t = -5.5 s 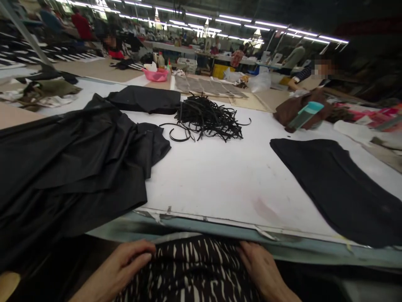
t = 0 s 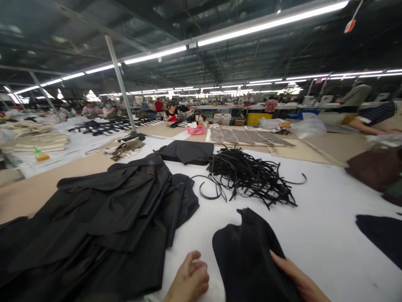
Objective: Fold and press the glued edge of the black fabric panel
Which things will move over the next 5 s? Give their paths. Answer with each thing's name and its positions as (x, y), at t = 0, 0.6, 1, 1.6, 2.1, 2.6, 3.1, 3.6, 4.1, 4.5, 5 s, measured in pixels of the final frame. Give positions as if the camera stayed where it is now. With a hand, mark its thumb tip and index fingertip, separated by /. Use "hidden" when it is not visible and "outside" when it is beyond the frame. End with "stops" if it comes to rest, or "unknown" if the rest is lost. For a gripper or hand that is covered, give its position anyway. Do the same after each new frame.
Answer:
black fabric panel with slit: (251, 260) (241, 290) outside (259, 295) (269, 296) (256, 297) (251, 285) (278, 300) outside outside outside
left hand: (204, 264)/(199, 256) (204, 244)/(210, 244) (203, 244)/(211, 245) (202, 243)/(211, 244) (209, 245)/(218, 250) (204, 245)/(212, 246) (216, 246)/(221, 255) (192, 251)/(180, 263) (189, 232)/(185, 233) (189, 242)/(189, 244) (222, 267)/(225, 252)
right hand: (269, 251)/(253, 247) (277, 269)/(265, 266) outside/(246, 288) outside/(223, 293) (220, 292)/(220, 280) (242, 265)/(240, 280) (286, 235)/(283, 240) (377, 239)/(380, 243) unknown

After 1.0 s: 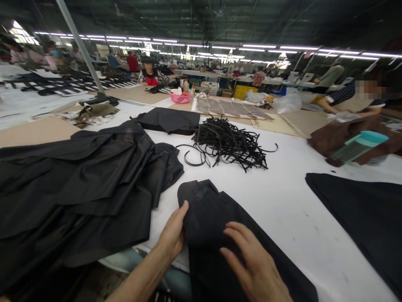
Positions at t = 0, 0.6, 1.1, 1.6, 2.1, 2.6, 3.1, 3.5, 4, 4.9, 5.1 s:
black fabric panel with slit: (236, 247) (235, 233) (244, 233) (233, 234) (230, 227) (251, 235) (242, 240) (235, 249) (237, 247) (224, 278) (229, 285)
left hand: (189, 202)/(195, 203) (188, 202)/(196, 202) (195, 202)/(202, 206) (190, 203)/(197, 203) (202, 203)/(206, 209) (179, 209)/(167, 219) (175, 194)/(171, 195) (175, 202)/(175, 203) (205, 217)/(208, 207) (158, 277)/(192, 265) (160, 283)/(195, 287)
right hand: (226, 247)/(224, 230) (205, 253)/(206, 236) (205, 236)/(204, 227) (224, 214)/(221, 225) (263, 189)/(259, 194) (329, 187)/(328, 189) unknown

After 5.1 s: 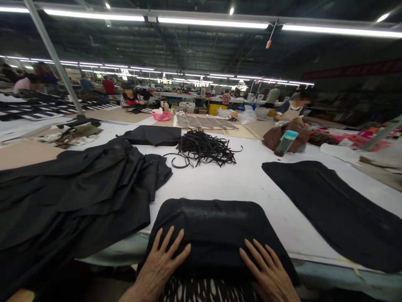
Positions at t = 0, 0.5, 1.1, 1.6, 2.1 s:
black fabric panel with slit: (215, 239) (212, 230) (215, 221) (210, 219) (216, 230)
left hand: (164, 254)/(191, 246) (210, 253)/(214, 245) (227, 243)/(231, 225) (228, 240)/(228, 224) (172, 194)/(176, 192)
right hand: (257, 268)/(240, 251) (217, 208)/(213, 208) (201, 192)/(204, 198) (199, 190)/(204, 193) (221, 183)/(220, 186)

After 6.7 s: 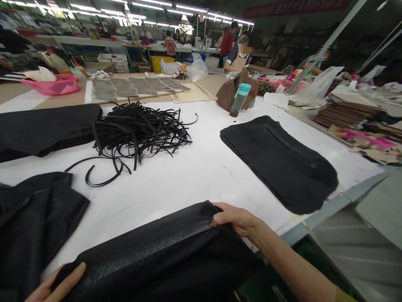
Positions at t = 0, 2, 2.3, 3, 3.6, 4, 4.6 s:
black fabric panel with slit: (163, 264) outside outside (156, 272) (161, 270) (154, 276) (161, 267)

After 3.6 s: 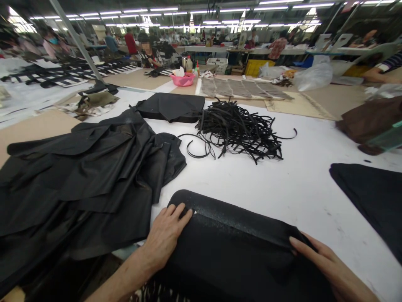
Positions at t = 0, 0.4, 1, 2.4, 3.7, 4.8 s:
black fabric panel with slit: (232, 256) (231, 255) (233, 248) (240, 248) (236, 262) (259, 248)
left hand: (176, 225)/(193, 213) (177, 216)/(191, 206) (183, 222)/(199, 214) (193, 207)/(194, 215) (182, 221)/(196, 211) (168, 212)/(178, 201)
right hand: (289, 238)/(278, 232) (291, 237)/(280, 235) (291, 235)/(279, 227) (292, 235)/(295, 231) (288, 234)/(291, 229) (334, 255)/(321, 249)

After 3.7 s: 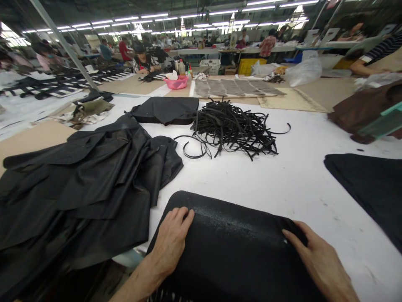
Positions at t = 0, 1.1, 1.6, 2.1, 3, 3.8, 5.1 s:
black fabric panel with slit: (229, 256) (243, 237) (235, 252) stops
thin black fabric strip: (188, 156) (188, 156) (189, 154) (207, 177) (227, 252) (219, 273) (236, 222)
left hand: (181, 222)/(195, 211) (168, 214)/(177, 202) (197, 161)/(198, 160) (215, 176)/(210, 177) (218, 209)/(224, 211) (188, 256)/(182, 267) (192, 207)/(189, 214)
right hand: (287, 228)/(290, 223) (333, 245)/(321, 240) unknown

